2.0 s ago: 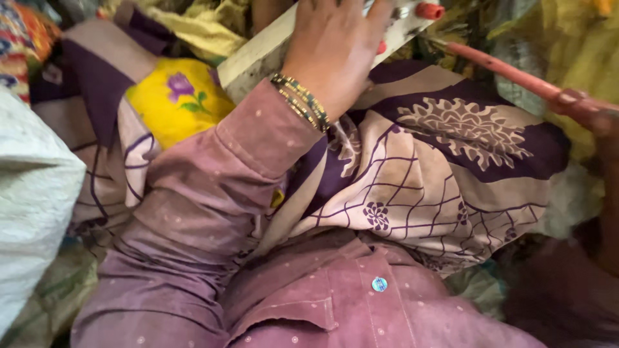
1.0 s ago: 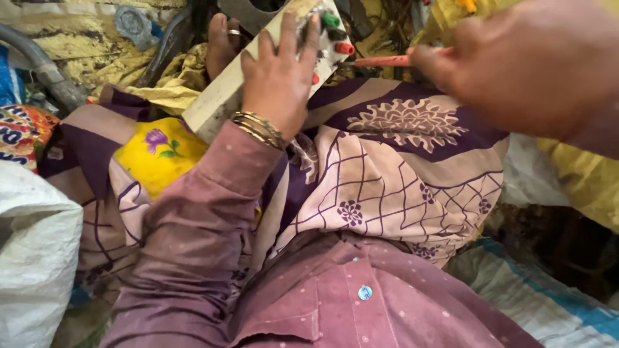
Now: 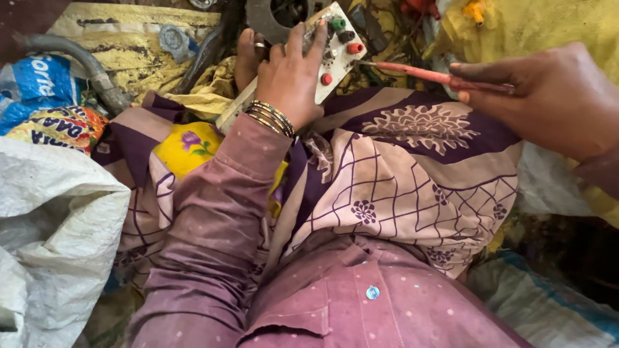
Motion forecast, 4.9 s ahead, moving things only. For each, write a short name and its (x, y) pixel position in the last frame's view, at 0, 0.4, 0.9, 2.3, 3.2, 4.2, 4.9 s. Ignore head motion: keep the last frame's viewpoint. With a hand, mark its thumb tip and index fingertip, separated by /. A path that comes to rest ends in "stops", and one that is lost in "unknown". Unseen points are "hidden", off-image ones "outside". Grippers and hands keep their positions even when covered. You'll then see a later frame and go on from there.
red-handled screwdriver: (443, 78) (442, 77) (442, 73) (451, 68) (431, 37) (424, 71) (450, 43)
right hand: (468, 96)/(464, 67) (463, 90)/(458, 65) (461, 84)/(456, 63) (473, 81)/(471, 64) (449, 46)/(426, 28) (444, 93)/(418, 73) (459, 42)/(475, 22)

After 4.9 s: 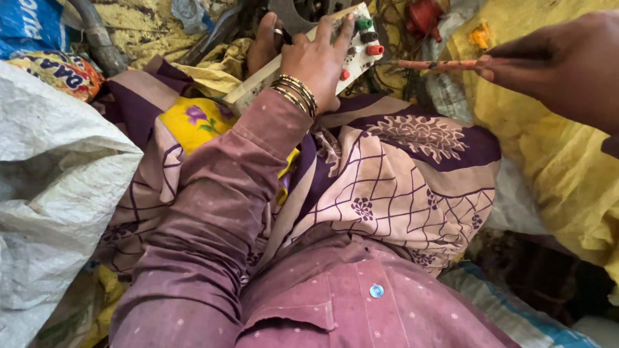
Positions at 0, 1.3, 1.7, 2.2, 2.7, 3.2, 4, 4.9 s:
red-handled screwdriver: (469, 65) (468, 64) (467, 62) (458, 51) (465, 51) (463, 59) (458, 44) (448, 41)
right hand: (481, 65)/(493, 51) (484, 70)/(493, 47) (480, 67)/(491, 45) (485, 68)/(492, 48) (476, 59)/(495, 41) (479, 74)/(513, 56) (499, 43)/(507, 32) (478, 36)/(473, 22)

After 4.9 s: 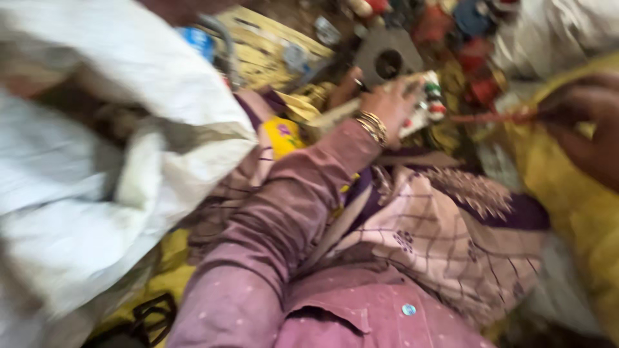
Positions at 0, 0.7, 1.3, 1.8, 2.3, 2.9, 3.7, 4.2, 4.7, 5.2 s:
red-handled screwdriver: (508, 117) (508, 108) (539, 118) (565, 135) hidden hidden hidden hidden hidden (468, 139)
pipe valve with blue handle: hidden hidden hidden outside (406, 73) (424, 88) (424, 89) (423, 84) (424, 86) (453, 135)
left hand: (393, 147)/(423, 77) (388, 144)/(417, 74) (349, 25)/(356, 3) outside (422, 118)/(393, 79) (433, 139)/(405, 90) (431, 136)/(395, 87) (422, 126)/(410, 93) (421, 124)/(428, 119) (403, 131)/(436, 98)
right hand: (535, 118)/(532, 106) (552, 111)/(548, 109) (544, 123)/(617, 105) (580, 139)/(618, 131) (448, 131)/(461, 124) (447, 137)/(452, 130) (447, 132)/(454, 131) (449, 134)/(454, 132) (476, 135)/(477, 132) (429, 186)/(434, 209)

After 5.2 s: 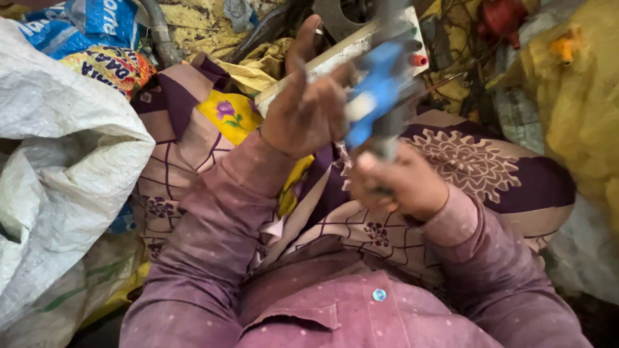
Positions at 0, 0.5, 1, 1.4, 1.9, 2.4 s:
pipe valve with blue handle: (385, 87) (303, 120) (298, 120) (295, 120) (314, 130) (327, 119)
left hand: (298, 95)/(351, 34) (265, 37)/(309, 55) (256, 39)/(302, 54) (245, 37)/(297, 55) (288, 65)/(317, 81) (319, 36)/(324, 64)
right hand: (363, 160)/(376, 186) (335, 230)/(313, 201) (341, 233)/(308, 209) (327, 226)/(320, 214) (333, 196)/(316, 205) (324, 177)/(348, 188)

